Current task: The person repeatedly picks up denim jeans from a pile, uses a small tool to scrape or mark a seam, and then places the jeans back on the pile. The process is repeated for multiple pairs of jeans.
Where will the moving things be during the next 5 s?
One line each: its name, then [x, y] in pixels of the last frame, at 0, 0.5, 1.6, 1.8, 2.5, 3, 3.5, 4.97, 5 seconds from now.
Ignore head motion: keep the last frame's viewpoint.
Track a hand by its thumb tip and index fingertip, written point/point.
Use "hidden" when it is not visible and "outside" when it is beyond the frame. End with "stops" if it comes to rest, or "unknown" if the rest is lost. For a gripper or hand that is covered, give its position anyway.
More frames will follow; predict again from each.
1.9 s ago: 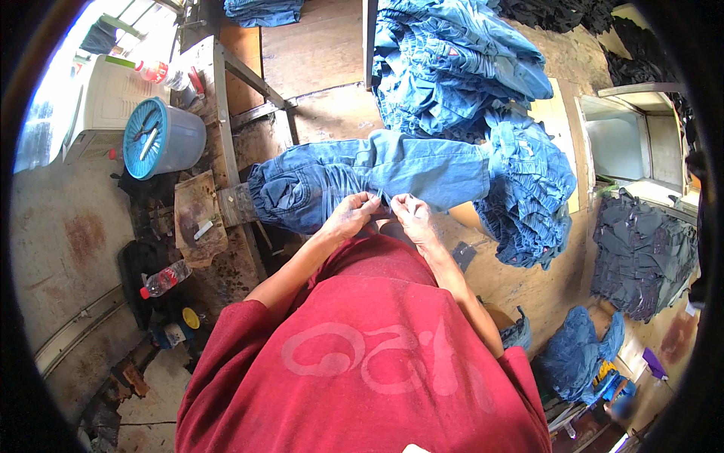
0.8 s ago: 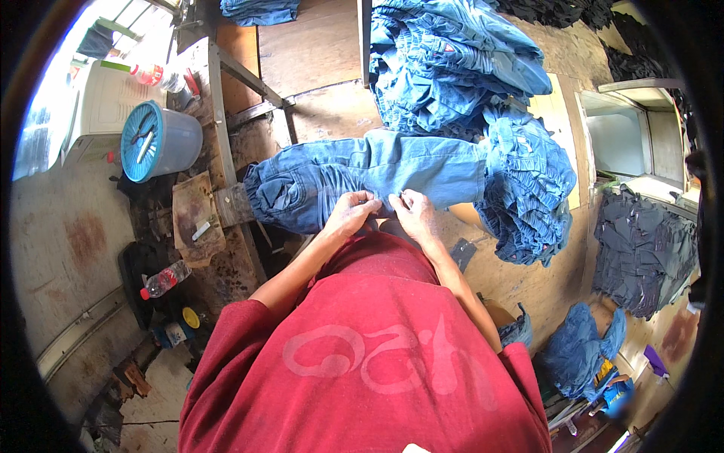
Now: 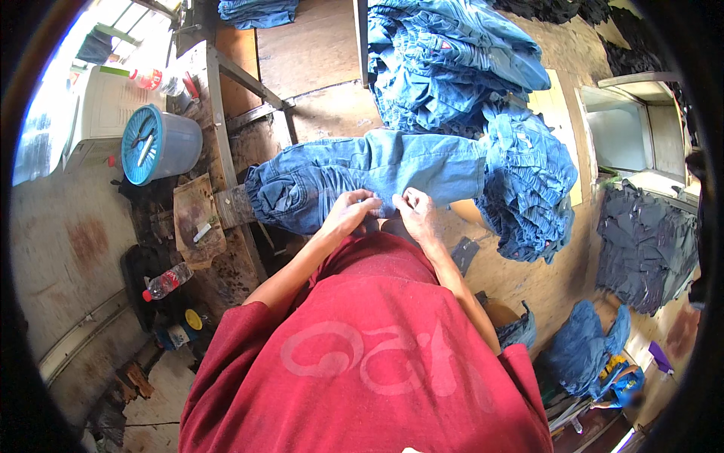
blue denim jeans: [365, 176] [366, 174] [367, 169] [366, 168] [361, 169] [362, 169] [363, 168] [395, 173] [400, 172]
left hand: [377, 200]/[375, 207] [380, 203]/[378, 209] [357, 223]/[371, 185] [353, 224]/[370, 185] [355, 226]/[373, 187] [356, 228]/[376, 188] [356, 227]/[373, 188] [359, 228]/[330, 221] [367, 227]/[340, 218]
right hand: [395, 196]/[406, 208] [394, 198]/[405, 209] [392, 209]/[394, 206] [385, 211]/[387, 206] [393, 188]/[399, 196] [397, 184]/[407, 190] [391, 190]/[398, 194] [514, 148]/[514, 147] [522, 145]/[523, 143]

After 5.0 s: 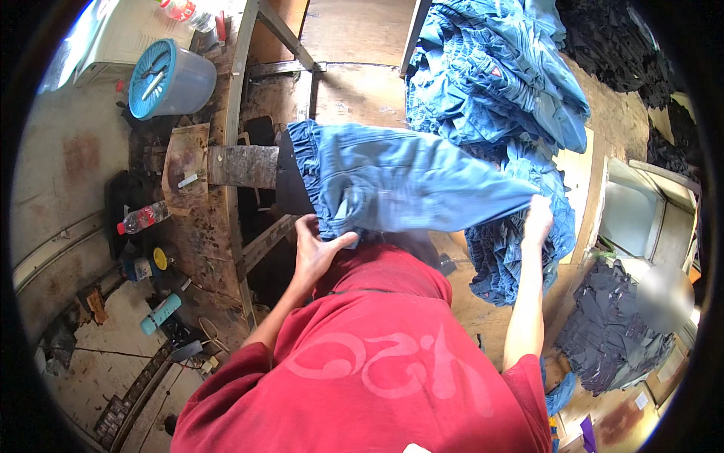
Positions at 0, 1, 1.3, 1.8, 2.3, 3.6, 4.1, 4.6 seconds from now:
blue denim jeans: [402, 181] [406, 159] [398, 173] [354, 178] [363, 177] [368, 177] stops
small white-handled blade tool: hidden hidden hidden hidden hidden [379, 207] [385, 179] [386, 180]
left hand: [348, 227]/[325, 209] [305, 110]/[331, 103] [303, 170]/[328, 174] [252, 196]/[245, 181] [409, 148]/[404, 138] [425, 127]/[419, 122] stops
right hand: [533, 198]/[535, 196] [371, 213]/[375, 214] [317, 200]/[334, 195] [456, 201]/[481, 208] [453, 235]/[467, 243] [380, 212]/[384, 201] [382, 194]/[385, 182] [385, 192]/[387, 182]

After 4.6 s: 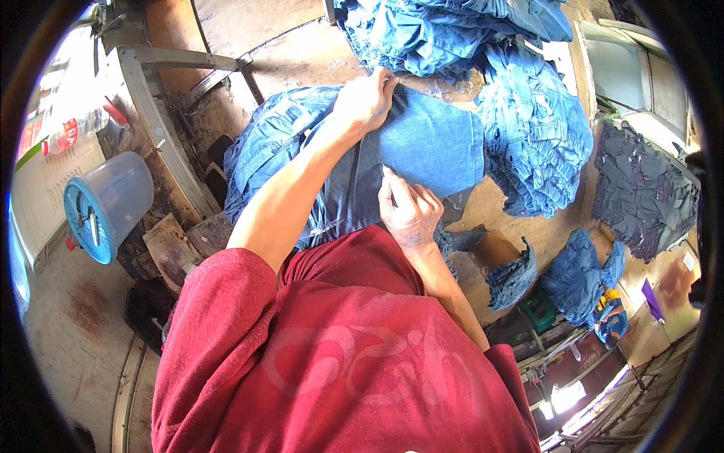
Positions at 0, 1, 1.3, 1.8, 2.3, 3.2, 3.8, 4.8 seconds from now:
small white-handled blade tool: [385, 169] [388, 179] [391, 178] [392, 180] [393, 180] [394, 181] [396, 180] [382, 163]
right hand: [390, 182]/[388, 172] [395, 196]/[392, 188] [395, 193]/[394, 182] [395, 195]/[394, 184] [397, 194]/[396, 186] [399, 193]/[398, 186] [401, 191]/[399, 185] [387, 181]/[384, 167]

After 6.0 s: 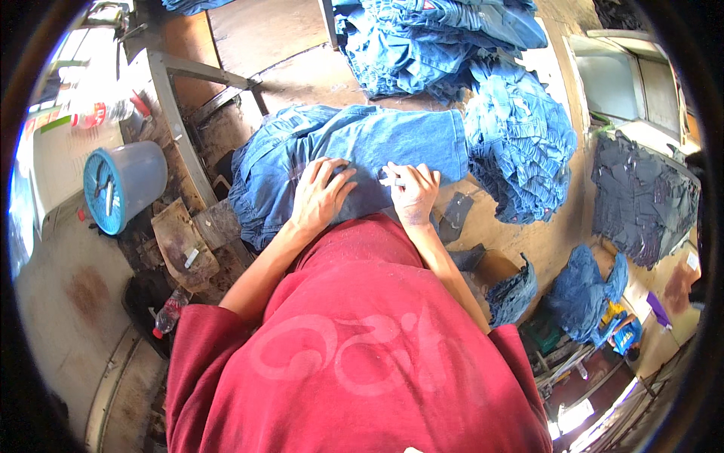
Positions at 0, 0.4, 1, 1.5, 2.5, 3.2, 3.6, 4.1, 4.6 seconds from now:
blue denim jeans: [348, 153] [345, 155] [346, 157] [346, 163] [348, 164] stops
small white-handled blade tool: [390, 178] [413, 169] [407, 156] [410, 155] [418, 173] [414, 184] [427, 178] [424, 181] [418, 196]
left hand: [353, 184]/[353, 171] [353, 184]/[350, 177] [352, 185]/[350, 179] [394, 193]/[377, 168] [372, 186]/[374, 196] [382, 185]/[382, 195] [374, 191]/[373, 197] [385, 195]/[383, 202] [385, 198]/[385, 206]
right hand: [388, 171]/[393, 167] [412, 162]/[415, 159] [383, 160]/[383, 164] [392, 160]/[388, 162] [405, 173]/[404, 184] [399, 183]/[407, 192] [410, 179]/[414, 192] [407, 183]/[412, 195] [401, 199]/[402, 198]

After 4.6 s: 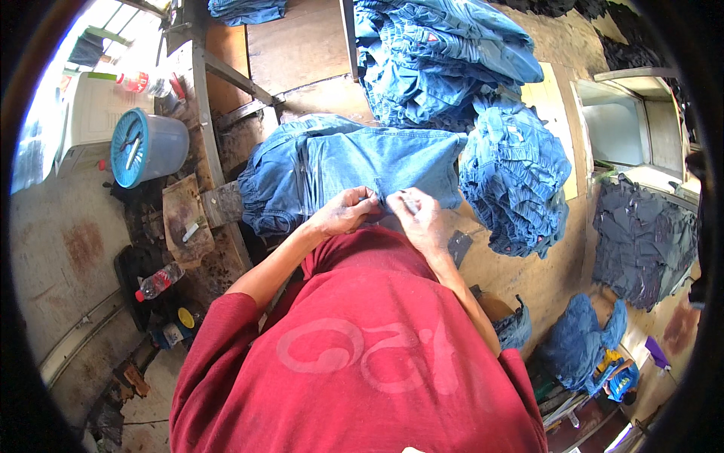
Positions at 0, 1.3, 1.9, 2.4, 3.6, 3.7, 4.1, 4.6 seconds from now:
small white-handled blade tool: [408, 200] [406, 206] [406, 202] [413, 203] [397, 190] [387, 189] [382, 190] [380, 186]
left hand: [377, 198]/[376, 207] [379, 196]/[378, 203] [379, 201]/[375, 208] [380, 206]/[376, 209] [351, 212]/[374, 167] stops
right hand: [391, 200]/[394, 202] [387, 209]/[388, 210] [395, 197]/[404, 212] [400, 198]/[405, 211] [400, 203]/[403, 196] [389, 205]/[393, 199] [382, 206]/[387, 200] [377, 204]/[381, 195]

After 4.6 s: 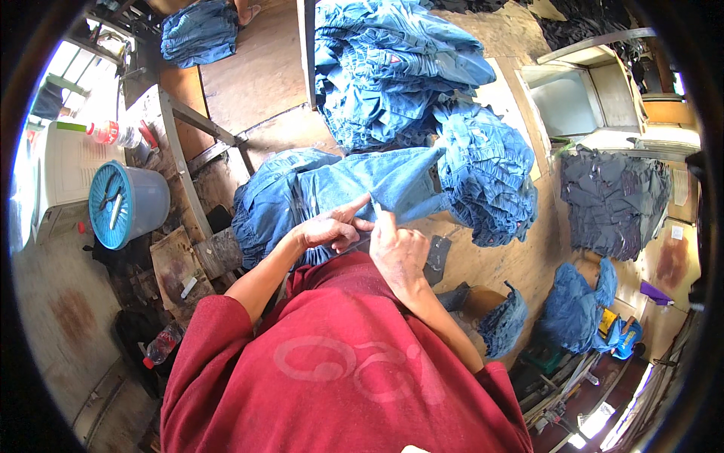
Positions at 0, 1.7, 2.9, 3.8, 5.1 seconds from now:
blue denim jeans: [334, 189] [490, 145] [435, 47] stops
blue denim jeans: [486, 152] hidden [497, 150] [521, 135] [389, 202]
small white-handled blade tool: [377, 208] hidden [494, 149] [560, 110] hidden
left hand: [349, 241]/[364, 195] [383, 114]/[380, 109] [365, 86]/[355, 96] [487, 165]/[473, 131] [312, 180]/[321, 181]
right hand: [378, 226]/[379, 217] [612, 92]/[603, 91] [501, 163]/[503, 150] [537, 116]/[551, 107] [338, 267]/[339, 252]

